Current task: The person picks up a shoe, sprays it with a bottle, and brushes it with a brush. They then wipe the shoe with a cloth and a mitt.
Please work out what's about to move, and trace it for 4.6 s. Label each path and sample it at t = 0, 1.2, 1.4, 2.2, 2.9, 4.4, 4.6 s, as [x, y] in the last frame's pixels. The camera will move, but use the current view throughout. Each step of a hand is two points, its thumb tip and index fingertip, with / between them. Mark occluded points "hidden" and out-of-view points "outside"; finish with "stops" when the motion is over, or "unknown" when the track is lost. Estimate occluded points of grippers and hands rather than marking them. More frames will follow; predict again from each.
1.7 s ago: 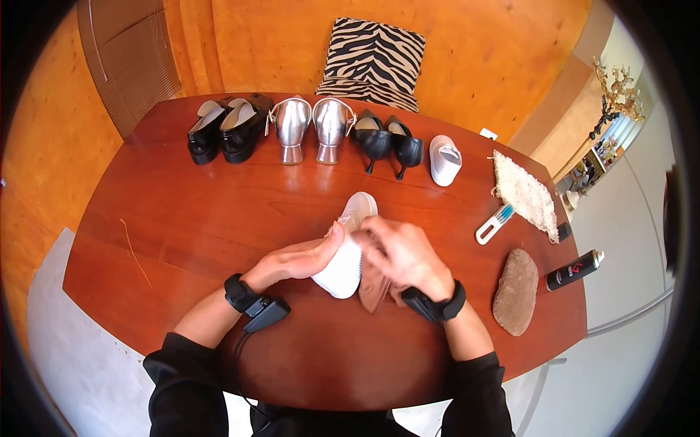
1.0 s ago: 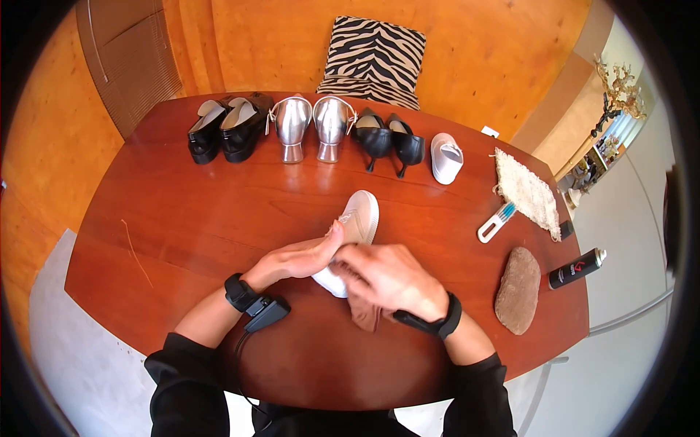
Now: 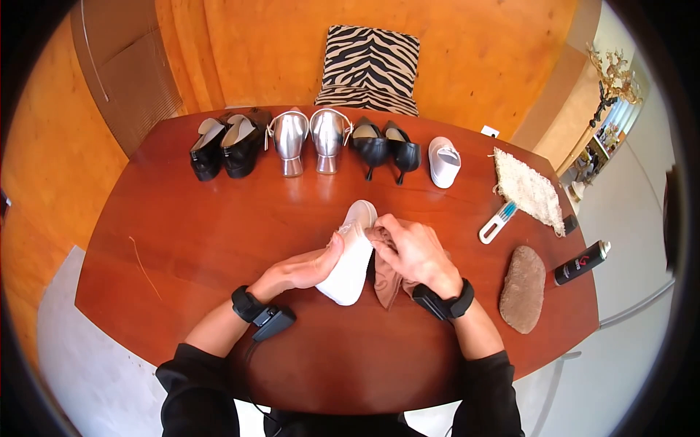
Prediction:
white lace-up sneaker: [351, 255] [368, 260] [370, 260] [367, 254] [363, 255] [347, 261] [360, 263]
brown cloth: [390, 273] [406, 270] [410, 267] [403, 277] [410, 273] stops
left hand: [337, 230]/[345, 270] [366, 307]/[352, 282] [372, 309]/[358, 278] [358, 272]/[344, 248] [355, 225]/[363, 240] [361, 286]/[363, 274] [363, 262]/[370, 250]
right hand: [378, 241]/[381, 227] [390, 236]/[397, 231] [398, 230]/[403, 224] [386, 243]/[389, 235] [382, 248]/[386, 238] [362, 278]/[362, 265] [377, 258]/[380, 245]

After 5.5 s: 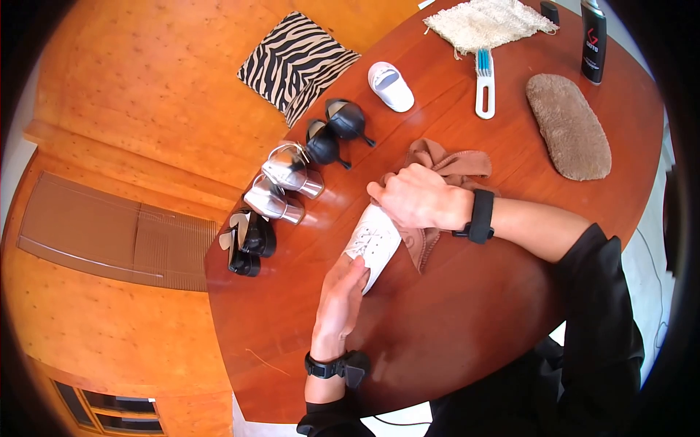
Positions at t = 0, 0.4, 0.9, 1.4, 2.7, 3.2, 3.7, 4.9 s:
brown cloth: [432, 197] [436, 197] [443, 189] [426, 243] [428, 241] [427, 224] [422, 235] [426, 232]
left hand: [357, 256]/[368, 240] [392, 287]/[370, 273] [414, 294]/[381, 281] [372, 298]/[374, 275] [307, 261]/[373, 265] [315, 265]/[378, 264] [322, 269]/[377, 270] [351, 268]/[375, 276]
right hand: [393, 203]/[389, 193] [392, 230]/[385, 219] [397, 202]/[398, 192] [390, 244]/[381, 231] [385, 297]/[380, 289] [385, 271]/[377, 263] [378, 276]/[374, 269] [382, 270]/[372, 257]

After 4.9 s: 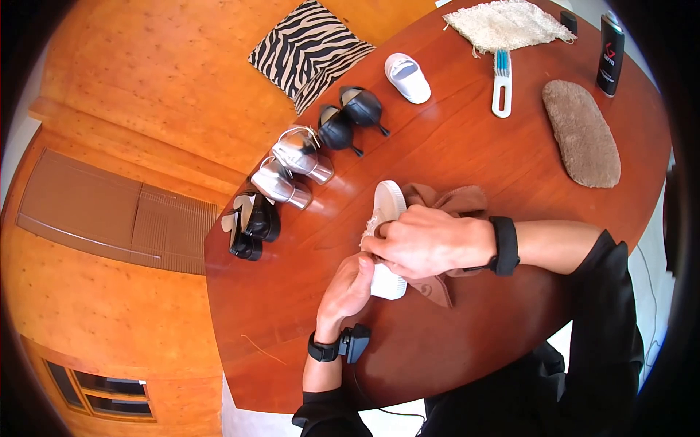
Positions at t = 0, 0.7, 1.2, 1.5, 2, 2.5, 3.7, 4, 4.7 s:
white lace-up sneaker: [383, 238] [393, 238] [388, 243] [386, 239] [383, 239] [386, 240] [369, 254] [375, 251] [381, 264]
brown cloth: [440, 224] [445, 212] [446, 214] [449, 220] [451, 200] [452, 202] [436, 212] [447, 237] [448, 245]
left hand: [364, 255]/[384, 266] [421, 291]/[390, 283] [406, 277]/[381, 271] [385, 258]/[375, 241] [369, 262]/[376, 249] [351, 246]/[375, 239] [407, 264]/[399, 271] [407, 263]/[396, 273] [421, 275]/[409, 276]
right hand: [393, 260]/[384, 246] [399, 208]/[401, 194] [405, 231]/[397, 216] [405, 222]/[407, 213] [402, 211]/[404, 198] [405, 211]/[405, 197] [395, 257]/[385, 245] [411, 225]/[402, 215] [409, 252]/[402, 242]

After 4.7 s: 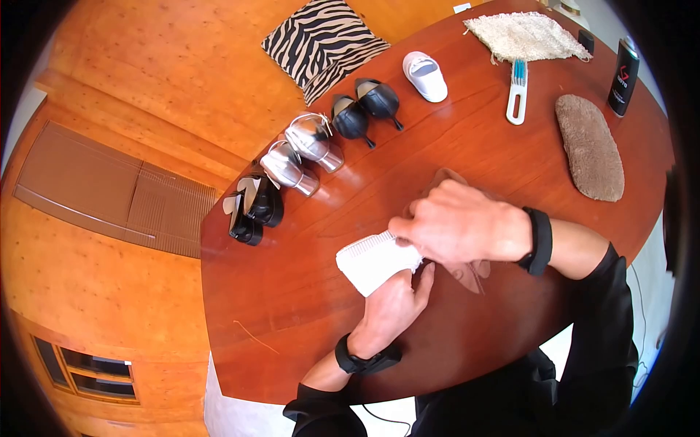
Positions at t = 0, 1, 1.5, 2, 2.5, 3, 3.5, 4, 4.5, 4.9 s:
brown cloth: [459, 240] [456, 217] [455, 217] [452, 215] [463, 243] [444, 251] [457, 246] [445, 232] [451, 232] [453, 222]
left hand: [429, 269]/[416, 270] [427, 277]/[422, 266] [433, 279]/[424, 268] [431, 275]/[430, 264] [428, 272]/[414, 272] [411, 267]/[413, 261] [416, 270]/[414, 264] [408, 267]/[404, 260] [412, 266]/[398, 265] [416, 262]/[400, 265]
right hand: [421, 244]/[415, 234] [413, 265]/[403, 254] [414, 262]/[409, 251] [406, 272]/[399, 258] [423, 237]/[420, 221] [404, 252]/[394, 237] [422, 224]/[419, 214] [402, 246]/[397, 232] [418, 223]/[420, 212] [409, 236]/[406, 223]

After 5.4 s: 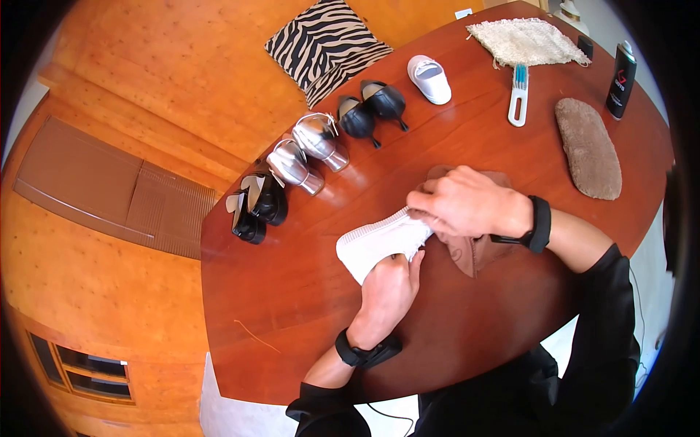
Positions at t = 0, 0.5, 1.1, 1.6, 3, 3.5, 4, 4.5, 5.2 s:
white lace-up sneaker: [386, 239] [389, 238] [370, 265] [368, 263] [392, 241] [380, 256] [395, 240] [396, 238] [389, 243]
brown cloth: [463, 229] [465, 229] [381, 271] [388, 263] [409, 236] [359, 267] [424, 225] [466, 192] [387, 244]
left hand: [422, 254]/[404, 262] [421, 256]/[408, 257] [415, 260]/[425, 262] [415, 258]/[421, 284] [410, 275]/[408, 273] [411, 247]/[417, 250] [411, 275]/[410, 273] [407, 278]/[405, 273] [410, 278]/[406, 278]
right hand: [425, 214]/[423, 205] [431, 206]/[431, 194] [340, 266]/[338, 260] [373, 264]/[358, 257] [407, 239]/[388, 220] [341, 266]/[332, 259] [412, 221]/[403, 211] [468, 199]/[459, 189] [369, 241]/[357, 233]

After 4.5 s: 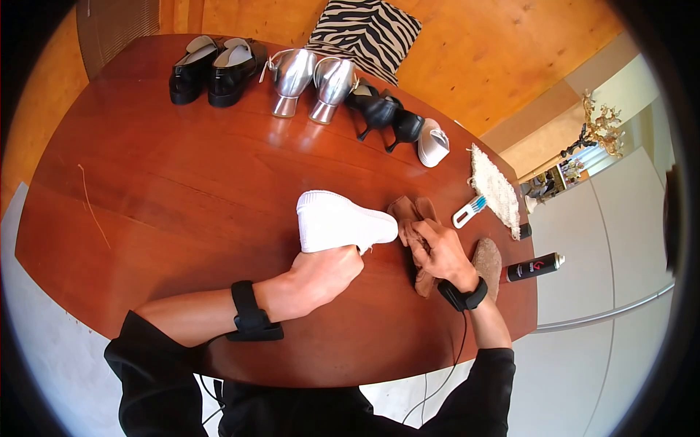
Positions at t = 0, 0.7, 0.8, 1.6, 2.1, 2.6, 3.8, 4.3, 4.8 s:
white lace-up sneaker: [342, 223] [330, 222] [328, 222] [338, 225] [340, 223] [334, 224] [340, 224] [342, 225] [334, 228]
brown cloth: [416, 236] [367, 226] [355, 221] [389, 225] [415, 232] [380, 225] [389, 225] [420, 237] [370, 222]
right hand: [413, 242]/[412, 230] [349, 210]/[344, 194] [330, 201]/[328, 187] [383, 224]/[381, 207] [416, 241]/[415, 232] [373, 219]/[369, 204] [387, 225]/[377, 210] [421, 245]/[418, 234] [360, 216]/[356, 203]

